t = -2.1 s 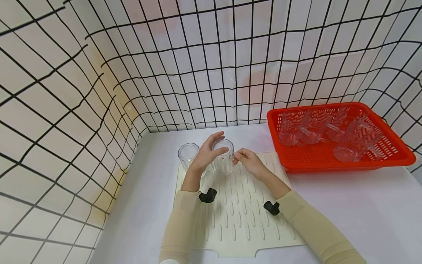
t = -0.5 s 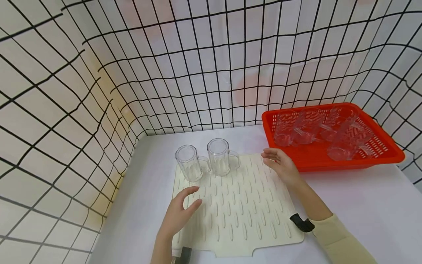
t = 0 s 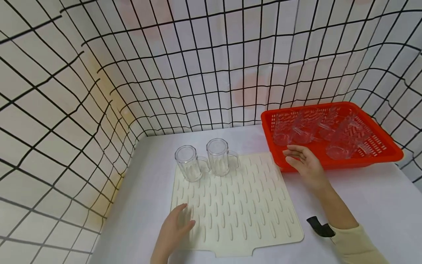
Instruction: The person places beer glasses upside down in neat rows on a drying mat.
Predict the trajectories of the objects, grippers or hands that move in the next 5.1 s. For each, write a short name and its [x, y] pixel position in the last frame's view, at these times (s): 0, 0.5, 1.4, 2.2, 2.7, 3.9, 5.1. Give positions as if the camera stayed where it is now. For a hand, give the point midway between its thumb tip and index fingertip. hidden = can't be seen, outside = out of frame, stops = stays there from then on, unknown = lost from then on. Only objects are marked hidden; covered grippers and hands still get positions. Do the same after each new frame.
clear beer mug: [348, 139] [348, 139] [348, 139] [344, 140] [343, 139] [344, 133] [318, 134]
left hand: [194, 211] [193, 224] stops
right hand: [289, 152] [320, 149] [372, 137] [364, 144] [360, 146] [365, 136] [339, 139]

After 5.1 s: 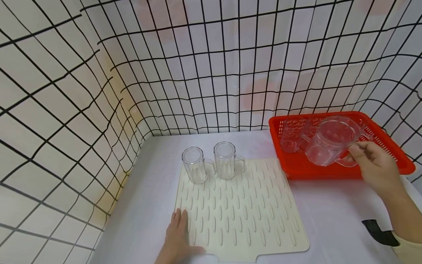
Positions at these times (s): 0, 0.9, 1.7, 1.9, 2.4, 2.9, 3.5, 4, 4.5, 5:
clear beer mug: [332, 142] [304, 153] [278, 167] [272, 171] [257, 182] [246, 193] [242, 208] [239, 216] [238, 221] [238, 222]
left hand: [198, 228] [197, 228] [198, 228] [198, 224] [219, 211] [240, 210] [232, 204] [232, 198] [235, 199] [236, 200]
right hand: [351, 148] [325, 161] [298, 171] [292, 175] [278, 187] [267, 199] [262, 214] [259, 224] [257, 229] [256, 228]

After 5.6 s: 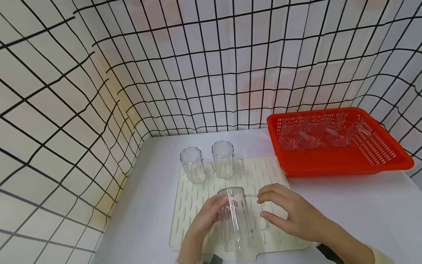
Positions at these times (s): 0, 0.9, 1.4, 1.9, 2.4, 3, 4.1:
clear beer mug: [236, 219] [243, 221] [245, 213] [250, 198] [255, 179] [259, 161] [256, 157]
left hand: [233, 197] [241, 195] [243, 193] [248, 186] [253, 170] [260, 154] [256, 147]
right hand: [260, 210] [262, 201] [265, 203] [269, 197] [273, 183] [274, 167] [269, 158]

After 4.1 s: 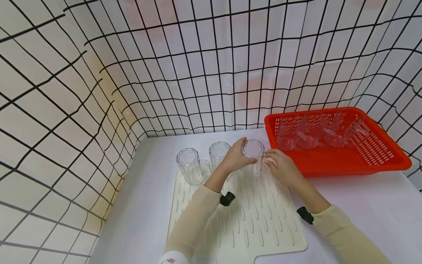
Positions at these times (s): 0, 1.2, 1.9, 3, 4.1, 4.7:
left hand: [254, 148] [245, 163] [214, 193] [188, 227] [188, 228] unknown
right hand: [267, 159] [281, 157] [294, 152] [310, 137] [301, 137] [297, 140]

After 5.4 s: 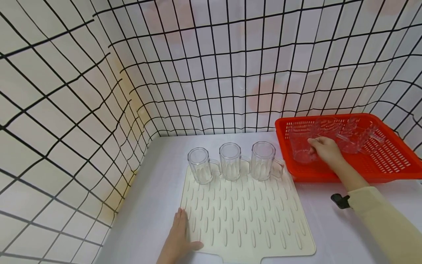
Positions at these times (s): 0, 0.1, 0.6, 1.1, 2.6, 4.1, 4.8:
clear beer mug: [303, 144] [303, 143] [306, 137] [308, 135] [274, 149] [234, 180] [229, 187]
right hand: [311, 142] [312, 141] [318, 139] [319, 138] [294, 156] [257, 187] [252, 193]

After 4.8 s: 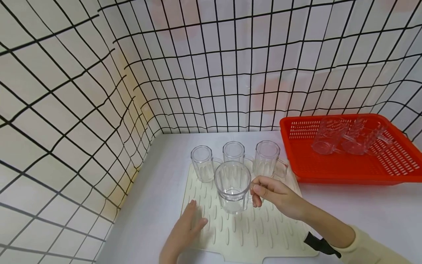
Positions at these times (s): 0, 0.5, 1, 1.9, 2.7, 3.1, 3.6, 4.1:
clear beer mug: [233, 187] [232, 191] [230, 203] [228, 219] [228, 226] stops
left hand: [204, 210] [230, 206] [224, 195] [223, 195] [226, 203] stops
right hand: [256, 193] [255, 198] [253, 212] [250, 231] [250, 236] [249, 228] [244, 198] [244, 206]

